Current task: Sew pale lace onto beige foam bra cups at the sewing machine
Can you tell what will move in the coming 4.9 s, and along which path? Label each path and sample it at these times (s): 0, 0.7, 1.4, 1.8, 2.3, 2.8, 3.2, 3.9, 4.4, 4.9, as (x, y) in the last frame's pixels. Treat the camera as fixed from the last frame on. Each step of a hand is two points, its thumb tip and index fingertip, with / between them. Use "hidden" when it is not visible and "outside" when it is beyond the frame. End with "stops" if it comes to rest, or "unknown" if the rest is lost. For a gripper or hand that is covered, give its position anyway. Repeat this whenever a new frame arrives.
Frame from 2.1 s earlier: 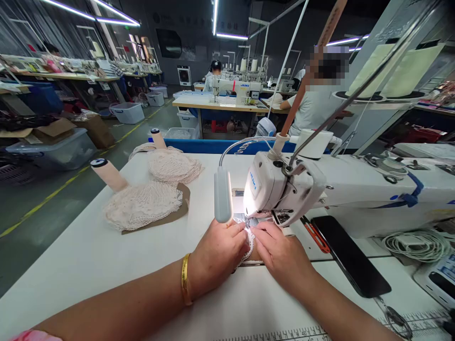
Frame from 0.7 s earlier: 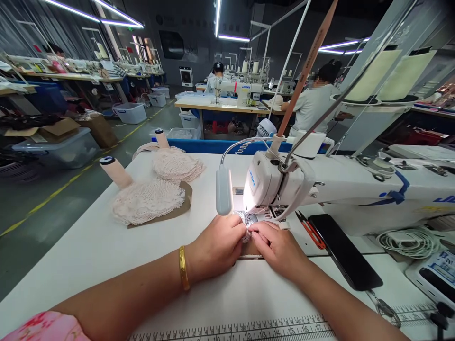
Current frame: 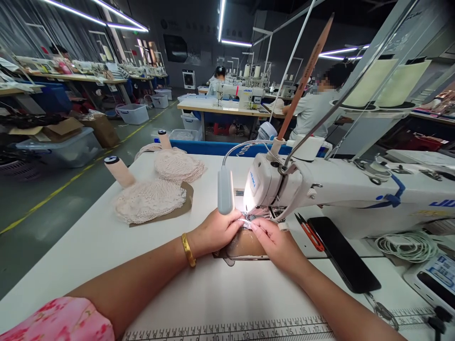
right hand: (255, 223)/(251, 231) (256, 224)/(250, 227) (258, 231)/(249, 233) (257, 233)/(249, 239) stops

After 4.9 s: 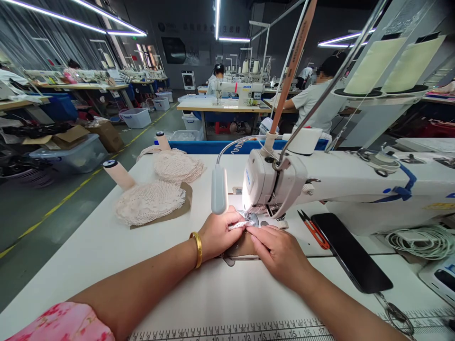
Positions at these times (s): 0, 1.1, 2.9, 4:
lace-covered beige bra cup: (240, 224) (244, 228) (243, 219) (253, 235)
left hand: (241, 225)/(244, 232) (245, 244)/(249, 250) (241, 227)/(238, 229) (244, 243)/(248, 248)
right hand: (257, 234)/(247, 232) (264, 238)/(251, 235) (259, 235)/(249, 228) (262, 243)/(265, 256)

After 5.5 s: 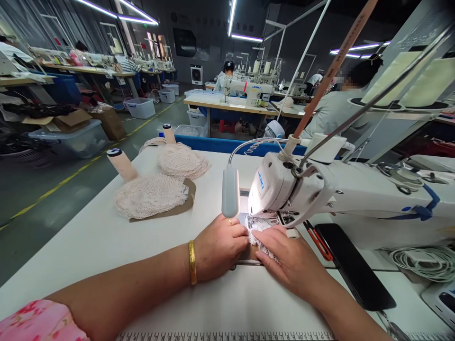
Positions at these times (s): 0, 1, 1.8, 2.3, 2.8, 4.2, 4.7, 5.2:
lace-covered beige bra cup: (258, 234) (257, 229) (253, 224) (248, 212) hidden (171, 293) (180, 165) (188, 170)
left hand: (244, 244)/(248, 247) (247, 240)/(246, 247) (244, 232)/(246, 239) (247, 210)/(242, 210) unknown
right hand: (261, 248)/(254, 240) (264, 246)/(253, 249) (265, 239)/(253, 236) (263, 236)/(252, 225) (257, 261)/(237, 254) (188, 268)/(203, 263) unknown

